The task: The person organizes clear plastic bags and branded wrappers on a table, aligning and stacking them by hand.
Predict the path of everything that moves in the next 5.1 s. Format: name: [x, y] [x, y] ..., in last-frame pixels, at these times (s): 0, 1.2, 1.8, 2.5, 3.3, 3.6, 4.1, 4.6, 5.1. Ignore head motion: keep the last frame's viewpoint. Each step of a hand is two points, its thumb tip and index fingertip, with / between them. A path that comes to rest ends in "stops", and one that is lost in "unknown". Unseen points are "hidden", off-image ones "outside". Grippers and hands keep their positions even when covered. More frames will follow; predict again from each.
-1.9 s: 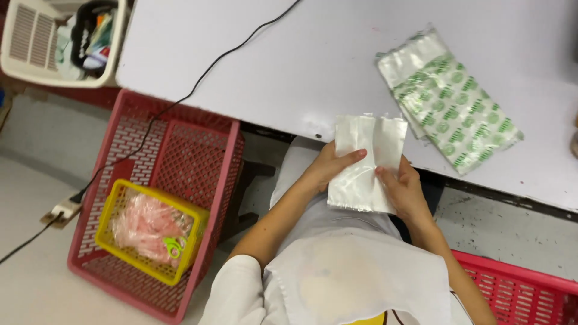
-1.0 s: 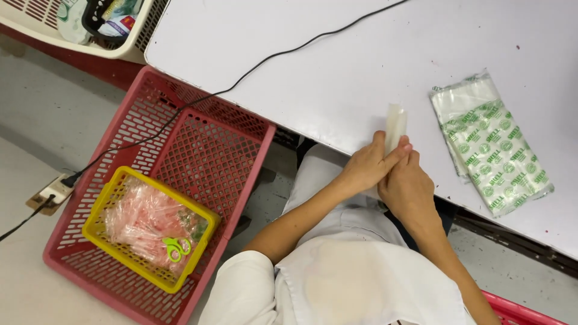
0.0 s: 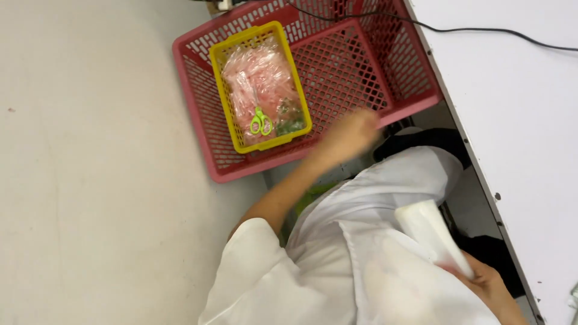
stack of clear plastic bags: [433, 237] [570, 318] [541, 300] [538, 269] [539, 214] [545, 213] [540, 250] [551, 236] [571, 240]
green-printed plastic wrapper: [289, 120] [570, 206] [544, 159] [528, 141] [558, 122] outside outside outside outside
left hand: [375, 130]/[376, 129] outside [476, 207]/[507, 195] [531, 199]/[526, 197] [577, 178]/outside [576, 209]/outside outside [576, 290]/[573, 292] [567, 258]/[567, 257]
right hand: [443, 267]/[437, 255] outside/[524, 307] [532, 303]/[519, 294] [519, 275]/[540, 280] [536, 247]/[561, 233] [536, 236]/[556, 231] [547, 267]/[540, 260] [525, 258]/[535, 266] [540, 275]/outside

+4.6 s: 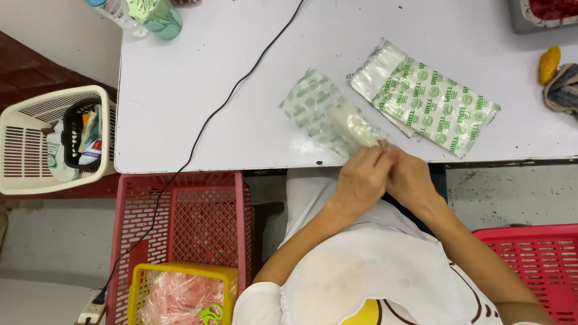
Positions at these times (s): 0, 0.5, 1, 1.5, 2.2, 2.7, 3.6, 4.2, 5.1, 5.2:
stack of clear plastic bags: [363, 135] [362, 128] [359, 128] [317, 111] stops
green-printed plastic wrapper: [327, 116] [330, 102] [332, 97] [300, 96] [297, 93] stops
stack of clear plastic bags: [434, 106] [434, 106] [434, 106] [434, 106] [440, 120] [449, 103] [389, 143] [383, 128] [352, 85] [342, 83]
green-printed plastic wrapper: [436, 107] [436, 107] [436, 107] [436, 107] [437, 114] [447, 103] [391, 152] [385, 125] [358, 93] [348, 91]
left hand: [389, 158]/[394, 157] [375, 139]/[376, 138] [372, 147]/[375, 147] [326, 146]/[327, 135] [411, 116]/[411, 114] [411, 112]/[403, 107] [393, 145]/[363, 108] [392, 100]/[365, 95] [345, 74]/[341, 66] [334, 72]/[325, 63]
right hand: [374, 163]/[382, 158] [384, 164]/[395, 130] [391, 147]/[404, 140] [366, 144]/[380, 116] [469, 143]/[464, 148] [545, 120]/[541, 100] [388, 147]/[404, 126] [397, 162]/[395, 133] [394, 157]/[386, 152] [404, 151]/[402, 143]

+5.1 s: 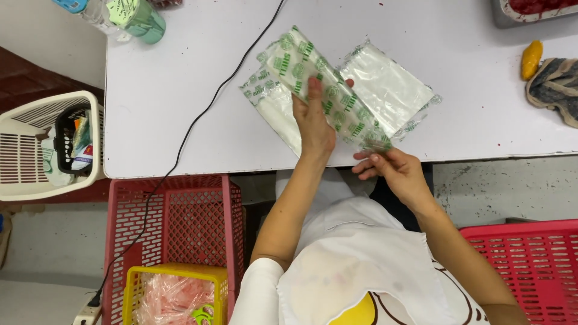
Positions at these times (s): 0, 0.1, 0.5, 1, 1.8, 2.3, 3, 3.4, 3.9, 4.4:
stack of clear plastic bags: [323, 86] [313, 84] [312, 81] [343, 92] [335, 103] [297, 101] [310, 102] [341, 101] [323, 130] [360, 138]
green-printed plastic wrapper: [331, 93] [321, 91] [319, 86] [343, 90] [332, 98] [297, 109] [310, 108] [339, 103] [312, 136] [232, 122]
left hand: [316, 75]/[314, 65] [305, 73]/[298, 63] [306, 62]/[292, 63] [343, 71]/[323, 73] [328, 123]/[325, 86] [280, 90]/[278, 86] [302, 98]/[290, 93] [317, 117]/[311, 107] [254, 105]/[259, 98] [172, 111]/[181, 103]
right hand: [372, 155]/[365, 151] [383, 149]/[381, 141] [375, 137]/[387, 121] [391, 123]/[389, 106] [374, 128]/[372, 114] [406, 132]/[403, 128] [380, 149]/[377, 136] [384, 140]/[384, 135] [357, 145]/[358, 141] [379, 155]/[380, 140]

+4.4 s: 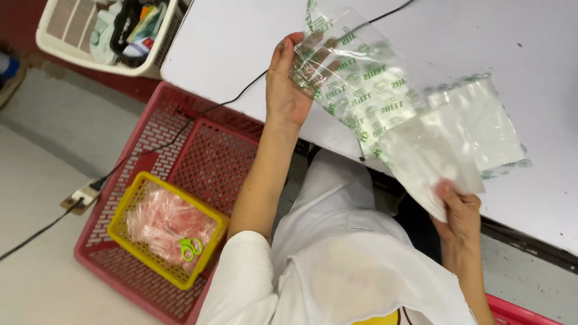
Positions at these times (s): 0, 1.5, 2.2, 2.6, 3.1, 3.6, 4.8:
stack of clear plastic bags: [431, 161] [349, 172] [385, 202] [401, 146] [395, 140] [400, 145] [433, 164]
green-printed plastic wrapper: [359, 83] [207, 234] stops
left hand: [290, 42]/[301, 39] [203, 224]/[205, 233] [387, 187]/[392, 166] [386, 135]/[381, 130] [381, 130]/[363, 125] [397, 152]/[393, 130] [390, 145]/[390, 128]
right hand: [440, 185]/[445, 172] [366, 187]/[363, 169] [414, 190]/[415, 180] [449, 156]/[419, 144] [403, 151]/[414, 139] [401, 151]/[422, 146] [420, 192]/[430, 164]

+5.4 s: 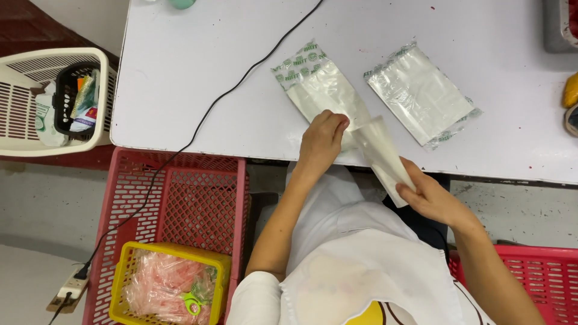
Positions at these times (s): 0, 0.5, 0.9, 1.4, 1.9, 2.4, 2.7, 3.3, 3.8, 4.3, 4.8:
green-printed plastic wrapper: [318, 90] [325, 100] [320, 101] [320, 98] [330, 104] [349, 123] [347, 123] [366, 142] [331, 101] [333, 113] [333, 113]
stack of clear plastic bags: [385, 160] [361, 130] [349, 121] [349, 121] [352, 123] [355, 127] [353, 126] [366, 140] [323, 107] [315, 110] [315, 110]
left hand: [346, 121]/[345, 124] [369, 129]/[369, 131] [369, 150]/[360, 134] [369, 140]/[362, 113] [366, 132]/[368, 131] [401, 157]/[406, 157] [399, 156]/[403, 158] [337, 121]/[326, 101] [364, 135]/[368, 127] [399, 140]/[409, 122] [400, 141]/[405, 124]
right hand: [400, 187]/[394, 159] [383, 162]/[381, 134] [383, 156]/[407, 122] [389, 125]/[393, 127] [399, 162]/[410, 150] [411, 154]/[409, 156] [409, 159]/[419, 148] [412, 162]/[418, 144] [446, 115]/[463, 94] [445, 114]/[457, 117] [445, 120]/[452, 106]

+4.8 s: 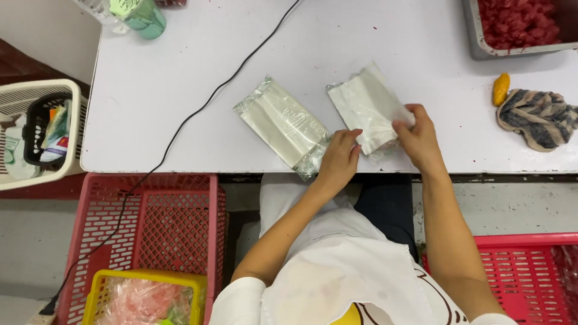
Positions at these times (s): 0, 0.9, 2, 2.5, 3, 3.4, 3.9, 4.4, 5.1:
stack of clear plastic bags: [370, 108] [336, 124] [365, 144] [362, 144] [364, 152] [361, 142] [356, 144] [357, 146] [384, 142]
green-printed plastic wrapper: [370, 110] [328, 112] [328, 117] [324, 107] [333, 109] [329, 108] [329, 110] [320, 112] [321, 106]
left hand: [357, 146]/[360, 130] [349, 165]/[324, 102] [282, 119]/[309, 80] [310, 122]/[302, 99] [327, 137]/[329, 116] [319, 124]/[316, 101] [319, 125]/[315, 100] [312, 130]/[319, 115] [282, 99]/[308, 88]
right hand: [395, 124]/[400, 111] [366, 148]/[346, 152] [381, 157]/[390, 140] [374, 166]/[378, 147] [398, 172]/[385, 137] [369, 159]/[378, 136] [363, 164]/[374, 144] [368, 163]/[376, 143] [401, 151]/[405, 137]

